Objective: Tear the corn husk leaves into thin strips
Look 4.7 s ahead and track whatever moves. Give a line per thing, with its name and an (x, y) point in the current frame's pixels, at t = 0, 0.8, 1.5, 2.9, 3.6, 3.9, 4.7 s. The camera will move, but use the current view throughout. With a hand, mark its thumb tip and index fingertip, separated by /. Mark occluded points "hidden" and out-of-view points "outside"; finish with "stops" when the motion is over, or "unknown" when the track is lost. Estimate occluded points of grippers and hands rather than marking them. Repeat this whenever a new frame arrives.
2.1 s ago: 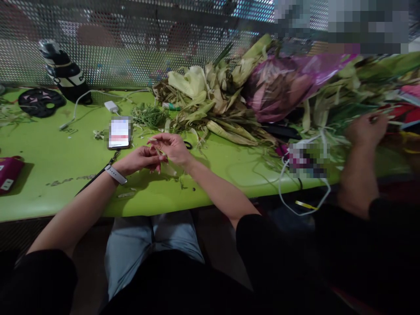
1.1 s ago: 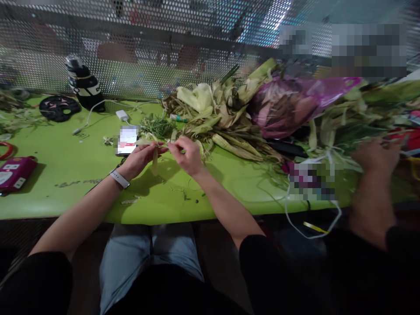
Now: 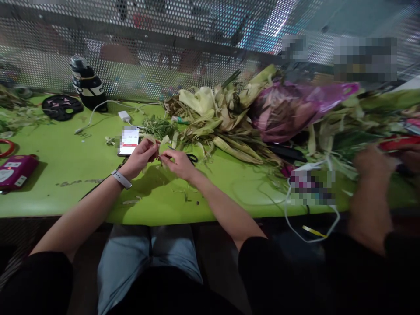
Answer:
pale corn husk strips: (160, 149) (166, 162) (169, 152) (160, 153) (164, 148) (160, 146) (158, 155)
left hand: (160, 146)/(159, 146) (169, 164)/(166, 165) (169, 158)/(168, 159) (162, 149)/(158, 155) (162, 149)/(164, 153) (158, 143)/(157, 149) (158, 143)/(154, 150)
right hand: (159, 156)/(162, 161) (167, 145)/(169, 153) (171, 143)/(172, 145) (164, 148)/(168, 155) (173, 140)/(177, 140) (152, 160)/(155, 160) (153, 160)/(158, 166)

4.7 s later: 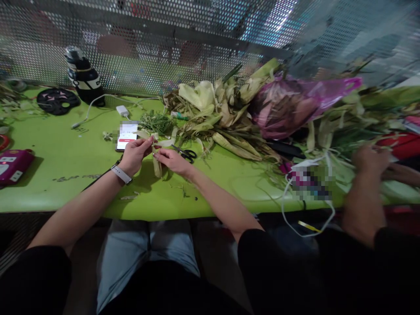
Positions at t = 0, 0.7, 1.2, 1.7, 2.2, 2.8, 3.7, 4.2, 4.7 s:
pale corn husk strips: (156, 151) (159, 143) (160, 140) (163, 144) (165, 148) (161, 142) (158, 145) (158, 145) (156, 142)
left hand: (156, 138)/(152, 145) (159, 142)/(153, 146) (159, 144)/(155, 145) (159, 147)/(162, 148) (166, 154)/(164, 156) (155, 141)/(157, 145) (159, 145)/(158, 150) (161, 148)/(158, 148) (157, 144)/(154, 147)
right hand: (151, 156)/(157, 162) (160, 143)/(166, 154) (165, 141)/(170, 153) (170, 135)/(168, 151) (167, 141)/(170, 149) (166, 141)/(166, 151) (155, 153)/(160, 158) stops

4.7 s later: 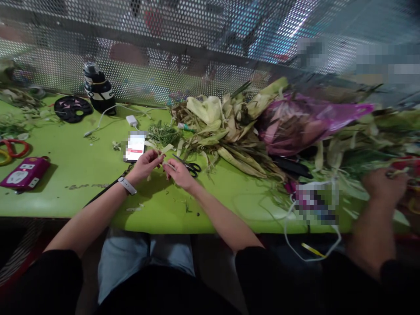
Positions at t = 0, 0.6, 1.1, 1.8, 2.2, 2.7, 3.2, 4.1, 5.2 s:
pale corn husk strips: (164, 156) (164, 157) (162, 158) (167, 163) (172, 166) (165, 157) (162, 154) (170, 166) (175, 164)
left hand: (165, 158)/(161, 160) (166, 160)/(163, 159) (165, 159)/(162, 161) (165, 158)/(167, 166) (172, 168)/(168, 171) (164, 156)/(164, 156) (162, 154)/(157, 148) (166, 175)/(172, 175) (170, 172)/(175, 170)

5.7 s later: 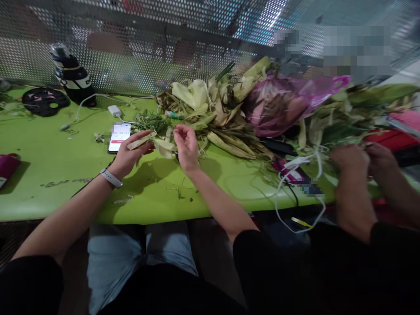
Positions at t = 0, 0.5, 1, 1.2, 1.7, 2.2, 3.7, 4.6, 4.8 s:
pale corn husk strips: (156, 141) (147, 142) (146, 141) (147, 141) (154, 142) (158, 142) (151, 142) stops
left hand: (152, 146)/(152, 134) (146, 141)/(144, 139) (147, 141)/(143, 139) (147, 141)/(144, 138) (150, 144)/(150, 140) (156, 151)/(156, 144) (148, 143)/(145, 140) (154, 153)/(156, 145) (156, 151)/(157, 146)
right hand: (173, 134)/(175, 128) (160, 147)/(161, 148) (148, 156)/(150, 156) (151, 152)/(153, 155) (157, 146)/(158, 149) unknown

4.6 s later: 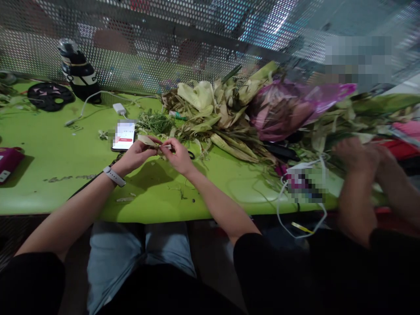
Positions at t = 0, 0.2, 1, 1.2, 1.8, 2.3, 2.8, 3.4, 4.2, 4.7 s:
left hand: (159, 152)/(161, 145) (161, 150)/(162, 145) (153, 143)/(149, 139) (153, 144)/(150, 140) (158, 154)/(156, 154) (161, 149)/(159, 150) (155, 145)/(151, 144) (159, 151)/(156, 150) (160, 150)/(155, 147) (160, 151)/(153, 144)
right hand: (160, 147)/(163, 148) (160, 147)/(163, 148) (154, 158)/(155, 160) (155, 158)/(155, 160) (159, 151)/(158, 152) (165, 143)/(166, 146) (162, 145)/(168, 139) (158, 160)/(156, 148) (161, 147)/(162, 147) (160, 150)/(163, 152)

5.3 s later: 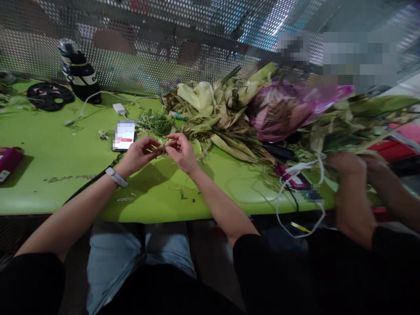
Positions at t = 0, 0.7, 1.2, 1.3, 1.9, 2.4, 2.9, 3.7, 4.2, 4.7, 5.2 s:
pale corn husk strips: (163, 146) (167, 154) (164, 157) (164, 156) (166, 153) (159, 143) (155, 138) (165, 142) (168, 143) (166, 154) (167, 146)
left hand: (163, 155)/(159, 148) (165, 165)/(161, 152) (163, 149)/(163, 150) (161, 143)/(163, 154) (163, 147)/(163, 151) (157, 140)/(158, 143) (149, 134)/(152, 137) (164, 145)/(162, 151) (160, 143)/(158, 150) (167, 152)/(166, 155) (164, 151)/(164, 153)
right hand: (164, 147)/(167, 141) (165, 144)/(167, 148) (165, 142)/(166, 146) (164, 143)/(164, 146) (171, 135)/(172, 138) (165, 146)/(166, 149) (160, 149)/(163, 154) (164, 138)/(164, 148) (177, 131)/(170, 138) (164, 139)/(160, 146) (173, 134)/(170, 141)

